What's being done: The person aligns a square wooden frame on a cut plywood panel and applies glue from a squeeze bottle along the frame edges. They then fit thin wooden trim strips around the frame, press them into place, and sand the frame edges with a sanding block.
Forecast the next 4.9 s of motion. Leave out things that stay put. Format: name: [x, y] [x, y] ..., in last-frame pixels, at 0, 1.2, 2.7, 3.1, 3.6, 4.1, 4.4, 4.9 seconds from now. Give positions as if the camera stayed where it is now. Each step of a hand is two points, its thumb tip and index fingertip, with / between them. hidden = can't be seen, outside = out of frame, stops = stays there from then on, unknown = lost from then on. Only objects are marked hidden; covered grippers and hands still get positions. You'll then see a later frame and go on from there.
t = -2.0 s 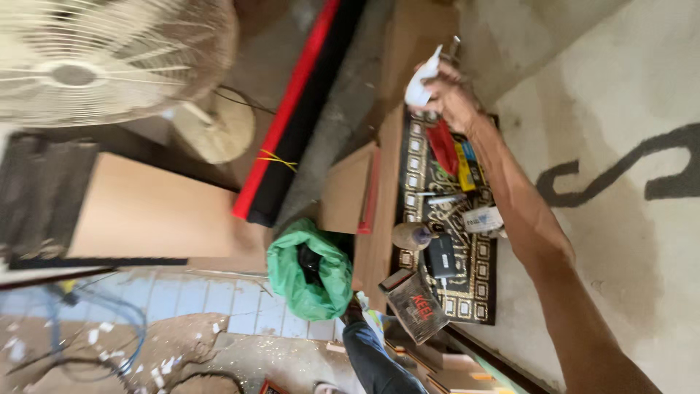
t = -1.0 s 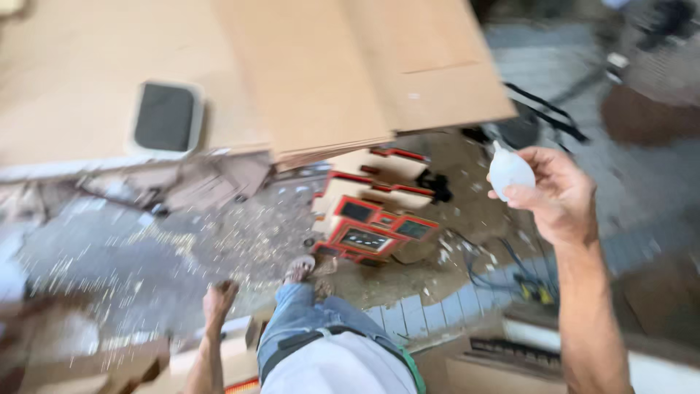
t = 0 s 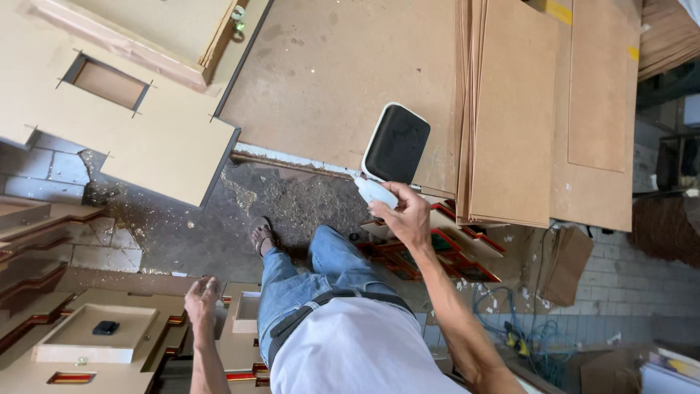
white glue squeeze bottle: [376, 194] [361, 216] [326, 148] [310, 82] [270, 74] [274, 86] stops
left hand: [219, 259]/[217, 258] [134, 190]/[136, 197] [213, 116]/[188, 91] [223, 101]/[210, 88] [228, 98]/[217, 85] [236, 102]/[222, 88] stops
right hand: [375, 204]/[380, 187] [354, 222]/[365, 211] [324, 163]/[334, 141] [314, 96]/[312, 75] [279, 79]/[272, 66] [281, 90]/[276, 78] stops

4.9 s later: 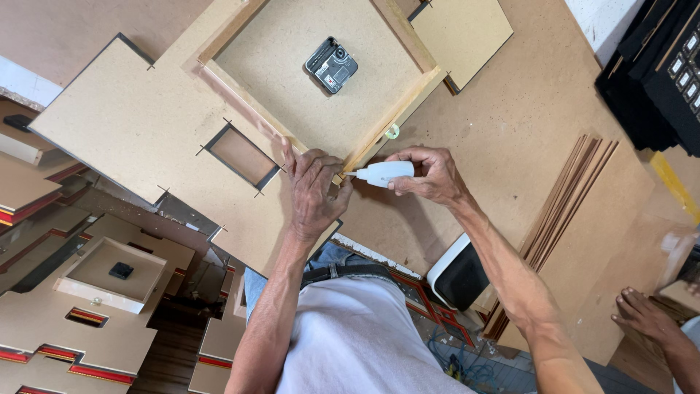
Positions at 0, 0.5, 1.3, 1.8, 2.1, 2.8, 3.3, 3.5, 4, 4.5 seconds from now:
white glue squeeze bottle: [385, 173] [389, 169] [393, 165] [417, 160] [389, 172] [385, 167] [395, 163] [406, 165] stops
right hand: [392, 184]/[390, 163] [394, 180]/[393, 160] [399, 176]/[399, 157] [425, 171]/[422, 150] [397, 181]/[394, 161] [392, 178]/[389, 156] [401, 172]/[399, 153] [413, 173]/[410, 154] stops

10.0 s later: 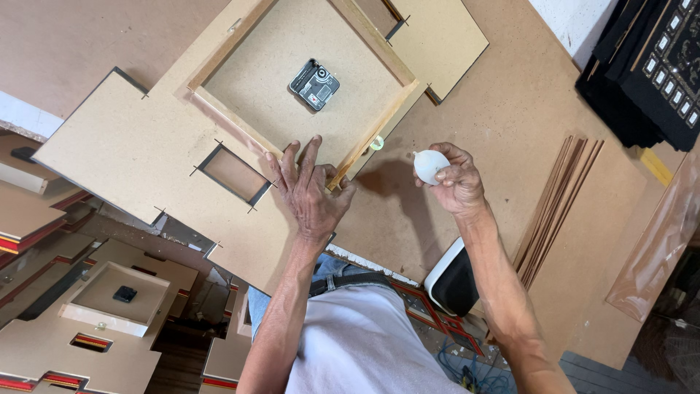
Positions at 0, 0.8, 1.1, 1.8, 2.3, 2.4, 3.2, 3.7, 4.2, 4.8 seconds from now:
white glue squeeze bottle: [430, 166] [425, 166] [421, 166] [407, 169] [405, 169] [406, 168] [408, 168] [390, 166] [385, 165] [393, 159]
right hand: [440, 177]/[432, 152] [438, 176]/[428, 153] [435, 178]/[425, 153] [420, 176]/[410, 157] [417, 176]/[409, 157] [418, 176]/[410, 156] [420, 177]/[413, 160] [401, 175]/[395, 158] [392, 173]/[388, 156] [398, 168]/[396, 151]

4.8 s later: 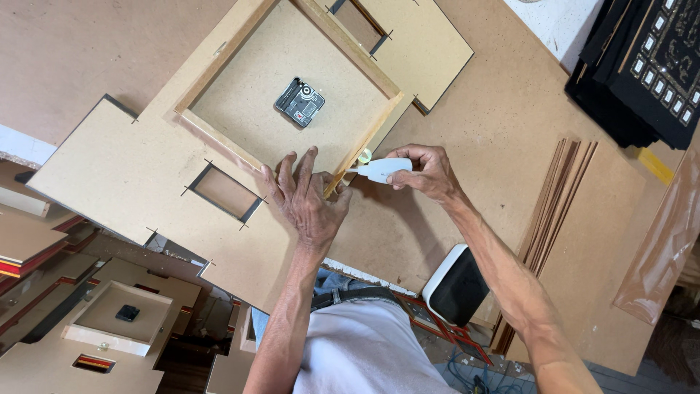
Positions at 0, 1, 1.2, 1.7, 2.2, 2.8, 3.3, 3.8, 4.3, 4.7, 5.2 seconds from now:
white glue squeeze bottle: [385, 170] [398, 169] [399, 171] [403, 173] stops
right hand: [391, 178]/[388, 161] [410, 176]/[403, 161] [413, 176]/[404, 161] [417, 179]/[407, 163] stops

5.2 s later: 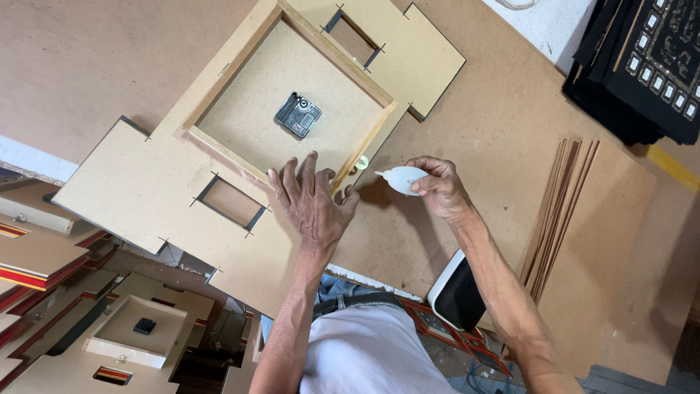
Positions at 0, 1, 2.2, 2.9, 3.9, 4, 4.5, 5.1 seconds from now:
white glue squeeze bottle: [405, 180] [394, 166] [396, 154] [407, 160] [403, 160] [402, 161] [394, 158] [395, 153]
left hand: [348, 192]/[333, 181] [348, 178]/[343, 172] [355, 182]/[341, 174] [357, 184]/[337, 166] [351, 180]/[347, 159] stops
right hand: [419, 185]/[408, 170] [402, 176]/[396, 160] [402, 161]/[398, 147] [417, 169]/[410, 153] [412, 167]/[405, 154] [410, 168]/[404, 154] [401, 168]/[395, 153] [401, 161]/[397, 145]

